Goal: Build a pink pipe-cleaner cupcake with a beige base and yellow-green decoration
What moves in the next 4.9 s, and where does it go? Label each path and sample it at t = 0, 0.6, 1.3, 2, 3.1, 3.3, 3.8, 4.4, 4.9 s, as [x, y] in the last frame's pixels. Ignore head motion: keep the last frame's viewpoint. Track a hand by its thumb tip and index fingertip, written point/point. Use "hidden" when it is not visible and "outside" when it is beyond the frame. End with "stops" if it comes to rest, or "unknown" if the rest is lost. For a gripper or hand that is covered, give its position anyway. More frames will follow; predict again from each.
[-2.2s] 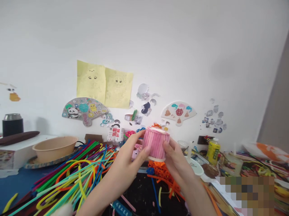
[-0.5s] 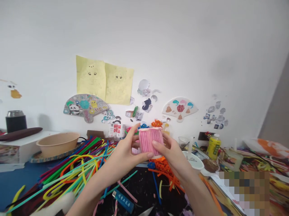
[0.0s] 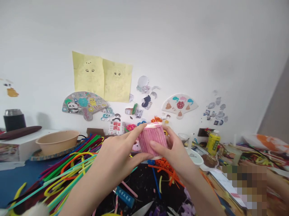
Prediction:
pink pipe-cleaner cupcake with beige base: [153, 141] [153, 141] [152, 142] [152, 142] [137, 134] [137, 133] [140, 135] [137, 135] [138, 135]
left hand: [151, 154]/[146, 125] [152, 153]/[144, 129] [153, 153]/[145, 129] [146, 153]/[140, 135] [150, 138]/[128, 115] [150, 137]/[128, 114] [152, 138]/[131, 116] [149, 138]/[128, 113] [150, 140]/[126, 113]
right hand: [149, 142]/[153, 128] [147, 142]/[153, 131] [150, 138]/[149, 129] [148, 140]/[148, 131] [161, 139]/[161, 132] [163, 141]/[159, 141] [165, 142]/[161, 147] [163, 144]/[158, 149] [163, 148]/[162, 148]

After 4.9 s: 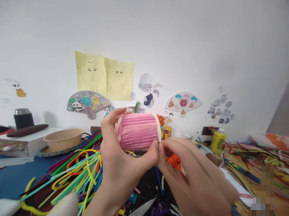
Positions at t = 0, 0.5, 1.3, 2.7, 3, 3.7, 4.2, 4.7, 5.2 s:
left hand: [151, 137]/[127, 110] [153, 136]/[127, 111] [152, 133]/[131, 111] [154, 137]/[129, 117] [155, 136]/[131, 116] [152, 137]/[133, 117] [151, 139]/[131, 119] [153, 135]/[129, 117] [155, 130]/[131, 119]
right hand: [164, 145]/[163, 145] [165, 140]/[162, 142] [163, 137]/[161, 138] [169, 154]/[162, 148] [164, 139]/[163, 145] [163, 140]/[161, 155] [163, 146]/[161, 147] [162, 143]/[162, 145] [152, 144]/[159, 115]

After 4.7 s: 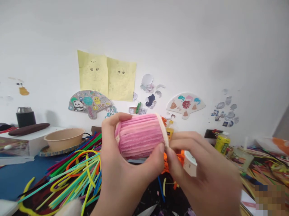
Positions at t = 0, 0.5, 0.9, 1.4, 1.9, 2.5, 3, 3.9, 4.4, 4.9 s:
pink pipe-cleaner cupcake with beige base: [142, 136] [143, 135] [142, 135] [135, 134] [135, 136] [140, 134] [142, 133] [138, 133] [143, 138] [153, 141]
left hand: [157, 140]/[132, 120] [159, 135]/[134, 121] [156, 138]/[135, 123] [152, 133]/[129, 121] [151, 131]/[131, 122] [155, 136]/[131, 119] [157, 132]/[132, 120] [157, 132]/[131, 120] [158, 141]/[133, 122] [167, 147]/[152, 125]
right hand: [167, 149]/[166, 151] [156, 149]/[164, 118] [153, 148]/[160, 119] [161, 152]/[154, 133] [158, 152]/[156, 137] [167, 148]/[164, 132] [166, 145]/[167, 126] [161, 147]/[161, 132] [147, 156]/[164, 119] [147, 154]/[163, 119]

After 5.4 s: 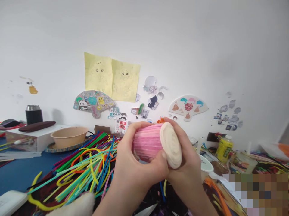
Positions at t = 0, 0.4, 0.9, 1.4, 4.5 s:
pink pipe-cleaner cupcake with beige base: [157, 144] [157, 141] [163, 150] [156, 155] outside
left hand: [166, 149]/[154, 127] [167, 144]/[154, 128] [153, 151]/[148, 137] [67, 215]/outside unknown
right hand: [150, 155]/[166, 121] [149, 152]/[167, 117] [173, 151]/[157, 128] [161, 145]/[150, 133] outside/[79, 205]

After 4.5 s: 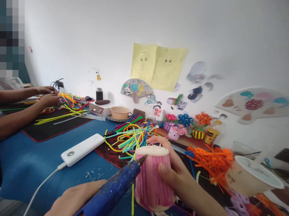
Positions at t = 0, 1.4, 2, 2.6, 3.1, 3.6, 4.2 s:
pink pipe-cleaner cupcake with beige base: [154, 179] [153, 175] [165, 165] [175, 160] [210, 136] [236, 127] [225, 121]
right hand: [158, 165]/[148, 144] [158, 164]/[149, 144] [176, 150]/[162, 134] [195, 148]/[180, 136] [252, 138]/[235, 119] [268, 133]/outside [267, 131]/[276, 114]

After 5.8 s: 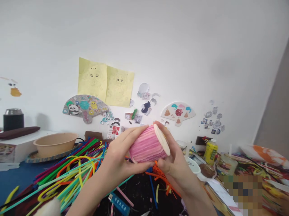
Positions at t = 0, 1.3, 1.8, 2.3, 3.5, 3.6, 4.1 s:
pink pipe-cleaner cupcake with beige base: [149, 145] [152, 148] [153, 151] [154, 152] [153, 144] [152, 143] [149, 141]
left hand: [150, 159]/[149, 128] [154, 157]/[152, 131] [155, 162]/[153, 131] [157, 166]/[155, 133] [158, 157]/[151, 127] [156, 155]/[150, 127] [152, 152]/[147, 126]
right hand: [159, 157]/[156, 124] [138, 160]/[150, 134] [140, 163]/[153, 133] [139, 167]/[155, 135] [162, 141]/[160, 126] [159, 141]/[166, 125] [160, 141]/[158, 134]

